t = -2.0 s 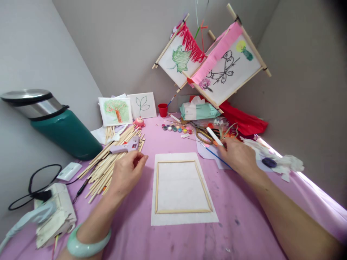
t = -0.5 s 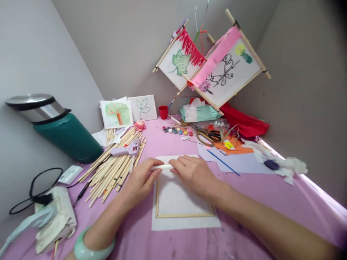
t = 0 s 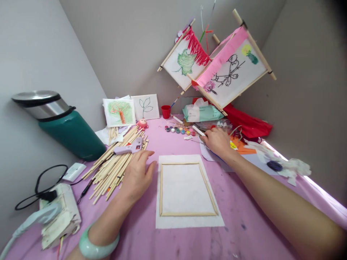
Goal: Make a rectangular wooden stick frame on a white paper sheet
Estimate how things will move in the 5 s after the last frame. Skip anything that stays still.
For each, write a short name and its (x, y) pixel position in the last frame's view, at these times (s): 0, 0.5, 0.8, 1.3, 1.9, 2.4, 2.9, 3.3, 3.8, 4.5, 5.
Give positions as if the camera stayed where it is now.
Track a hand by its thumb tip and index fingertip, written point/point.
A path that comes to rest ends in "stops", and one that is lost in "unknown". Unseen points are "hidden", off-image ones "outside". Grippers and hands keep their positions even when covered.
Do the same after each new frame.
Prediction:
thin blue paintbrush: (220, 157) (216, 153) (215, 155) (170, 166) (193, 143) (199, 143) stops
left hand: (153, 161)/(155, 154) (154, 163)/(155, 165) (155, 163)/(156, 165) (167, 166)/(170, 162) (155, 160)/(158, 160) (154, 160)/(151, 166) (155, 162)/(158, 163) (157, 163)/(155, 167) (157, 165)/(159, 165) (159, 166)/(160, 168) (162, 169)/(161, 169)
right hand: (203, 135)/(207, 136) (223, 155)/(225, 159) (224, 157)/(224, 160) (183, 173)/(182, 176) (199, 143)/(200, 145) (208, 149)/(208, 154) (209, 149)/(206, 148) (207, 152)/(205, 150) (208, 151)/(206, 151) (190, 161)/(188, 162) (187, 162)/(186, 163)

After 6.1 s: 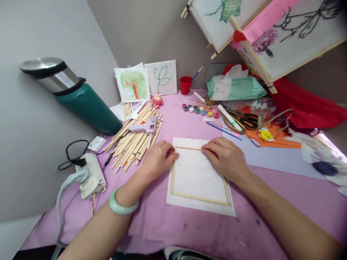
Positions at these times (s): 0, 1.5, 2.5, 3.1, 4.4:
left hand: (177, 153)/(174, 153) (176, 168)/(170, 164) (177, 169)/(170, 165) (171, 146)/(165, 152) (139, 127)/(136, 128)
right hand: (205, 149)/(203, 149) (225, 169)/(240, 178) (224, 170)/(238, 178) (235, 145)/(240, 161) (242, 143)/(241, 140)

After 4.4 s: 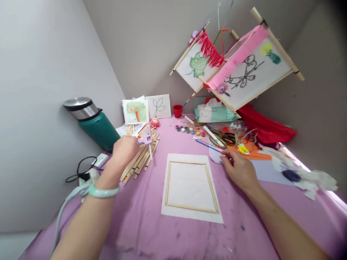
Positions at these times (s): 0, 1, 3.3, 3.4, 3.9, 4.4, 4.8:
lavender hot glue gun: (144, 139) (174, 153) (304, 181) (287, 210) (250, 215) (225, 196) (197, 165)
left hand: (140, 145)/(137, 145) (149, 171)/(148, 151) (116, 186)/(124, 192) (118, 193)/(126, 199) (149, 210)/(148, 216) (165, 166)/(166, 169) (170, 170)/(168, 173)
right hand: (222, 156)/(222, 154) (152, 159)/(144, 151) (294, 210)/(245, 178) (268, 227)/(235, 199) (226, 220)/(214, 205) (218, 202)/(205, 199) (189, 165)/(186, 181)

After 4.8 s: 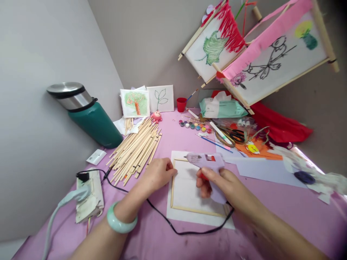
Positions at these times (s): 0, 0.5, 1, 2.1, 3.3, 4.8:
lavender hot glue gun: (209, 166) (194, 162) (191, 161) (189, 161) (190, 162) (199, 203)
right hand: (200, 167)/(197, 185) (187, 162)/(187, 179) (183, 161)/(185, 176) (182, 161)/(185, 179) (184, 162)/(187, 178) (192, 210)/(204, 238)

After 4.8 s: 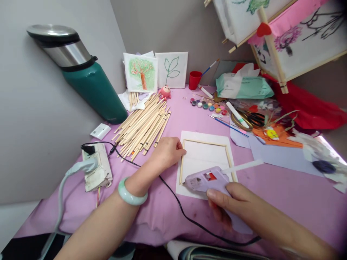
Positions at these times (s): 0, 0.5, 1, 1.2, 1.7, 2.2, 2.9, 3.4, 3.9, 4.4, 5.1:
lavender hot glue gun: (211, 183) (209, 182) (209, 182) (209, 182) (210, 181) (229, 134) (186, 102) (188, 104) stops
left hand: (184, 151)/(183, 153) (184, 151)/(183, 153) (184, 152)/(183, 153) (185, 151)/(183, 153) (185, 152)/(183, 154) (185, 152)/(183, 154) (174, 126)/(173, 135) (156, 124)/(152, 116) (183, 149)/(181, 153) stops
right hand: (206, 189)/(215, 214) (201, 189)/(211, 213) (200, 189)/(210, 211) (201, 189)/(212, 213) (204, 187)/(216, 214) (235, 127)/(214, 152) (193, 88)/(185, 99) (202, 130)/(202, 131) (204, 141)/(201, 143) stops

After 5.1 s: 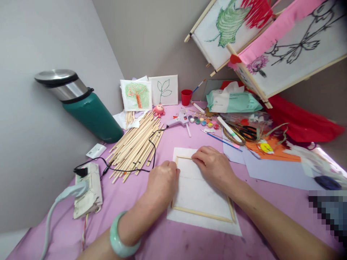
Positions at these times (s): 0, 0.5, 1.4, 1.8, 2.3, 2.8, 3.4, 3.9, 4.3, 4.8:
left hand: (175, 169)/(174, 172) (176, 169)/(174, 174) (175, 177)/(178, 167) (174, 177)/(178, 167) (174, 177)/(178, 167) (175, 177)/(178, 178) (176, 177)/(178, 177) (175, 177)/(177, 178) (176, 177)/(178, 177) (178, 173)/(177, 168)
right hand: (196, 158)/(193, 161) (195, 158)/(193, 159) (189, 209)/(193, 215) (189, 209)/(193, 215) (192, 157)/(189, 156) (191, 157)/(189, 161) (191, 157)/(189, 157) (190, 210)/(193, 216) (188, 209)/(194, 216) (230, 189)/(225, 187)

